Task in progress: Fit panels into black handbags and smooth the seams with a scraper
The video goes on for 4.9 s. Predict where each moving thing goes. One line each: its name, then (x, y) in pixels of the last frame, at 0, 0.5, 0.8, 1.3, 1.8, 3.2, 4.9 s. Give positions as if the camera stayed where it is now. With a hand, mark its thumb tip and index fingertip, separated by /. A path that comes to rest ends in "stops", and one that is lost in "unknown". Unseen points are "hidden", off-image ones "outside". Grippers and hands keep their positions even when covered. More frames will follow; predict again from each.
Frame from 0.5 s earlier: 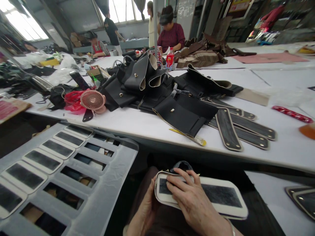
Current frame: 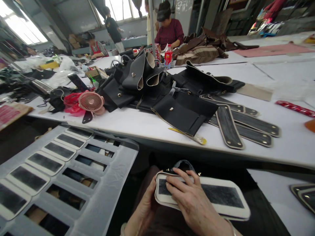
black handbag with cream-edged base panel: (201, 196) (203, 196) (204, 197) (196, 195) (194, 187) (199, 189) (199, 193)
right hand: (182, 193)/(166, 188) (182, 193)/(166, 187) (182, 194)/(166, 185) (232, 178)/(224, 170) (223, 186)/(210, 183) (223, 181)/(212, 180) unknown

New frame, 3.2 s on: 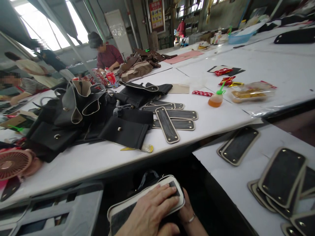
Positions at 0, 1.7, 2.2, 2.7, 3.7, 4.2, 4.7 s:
black handbag with cream-edged base panel: (147, 206) (140, 214) (142, 213) (145, 215) (146, 211) (147, 211) (136, 220)
left hand: (176, 234)/(182, 202) (171, 207)/(180, 205) (167, 182)/(174, 182) (171, 181)/(177, 186) (165, 184)/(174, 187) (168, 186)/(173, 190) (130, 193)/(136, 189)

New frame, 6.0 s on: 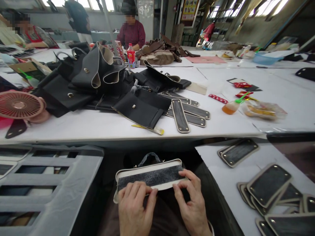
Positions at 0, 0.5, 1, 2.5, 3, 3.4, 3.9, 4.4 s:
black handbag with cream-edged base panel: (149, 178) (152, 179) (154, 176) (150, 177) (152, 176) (150, 180) (155, 178) (155, 182)
left hand: (152, 189)/(152, 196) (167, 187)/(168, 171) (163, 186)/(159, 171) (168, 165)/(176, 162) (168, 170)/(175, 162) (169, 173)/(175, 162) (146, 167)/(148, 163) (148, 170)/(148, 169)
right hand: (177, 186)/(177, 190) (173, 148)/(171, 158) (157, 160)/(156, 161) (157, 155)/(156, 155) unknown

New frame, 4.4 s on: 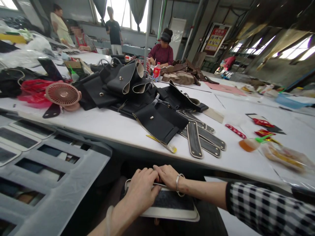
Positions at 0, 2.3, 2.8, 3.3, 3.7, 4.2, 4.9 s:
black handbag with cream-edged base panel: (162, 202) (151, 200) (143, 201) (150, 201) (159, 200) (145, 187) (162, 200)
left hand: (158, 187)/(158, 186) (137, 174)/(142, 185) unknown
right hand: (154, 165)/(156, 181) (132, 179)/(126, 182) (127, 181)/(123, 187) (137, 183)/(129, 177) (169, 186)/(160, 179) (156, 189)/(145, 181) (187, 164)/(182, 169)

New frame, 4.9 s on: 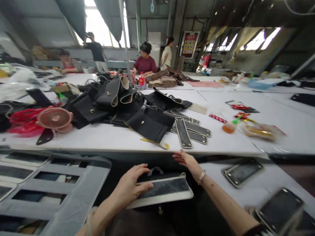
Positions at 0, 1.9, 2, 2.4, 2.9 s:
left hand: (152, 185)/(151, 175) (180, 192)/(179, 193) (180, 191)/(179, 191) (177, 193)/(178, 195) (161, 197)/(164, 203)

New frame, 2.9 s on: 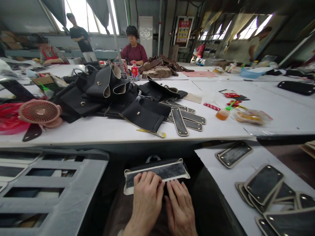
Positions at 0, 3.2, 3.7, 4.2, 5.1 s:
black handbag with cream-edged base panel: (157, 176) (157, 173) (160, 172) (156, 176) (162, 173)
left hand: (160, 182)/(163, 187) (185, 184)/(194, 164) (185, 182)/(195, 172) (188, 187)/(191, 174) (199, 158)/(194, 171)

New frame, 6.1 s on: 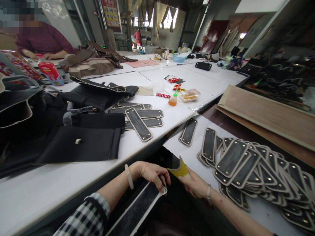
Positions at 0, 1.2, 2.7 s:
black handbag with cream-edged base panel: (138, 211) (139, 207) (130, 225)
yellow scraper: (181, 172) (170, 196) (153, 213)
left hand: (164, 200)/(169, 186) (163, 192)/(169, 163) (151, 178)/(156, 175)
right hand: (179, 178)/(181, 179) (170, 191)/(172, 200) (154, 204)/(156, 234)

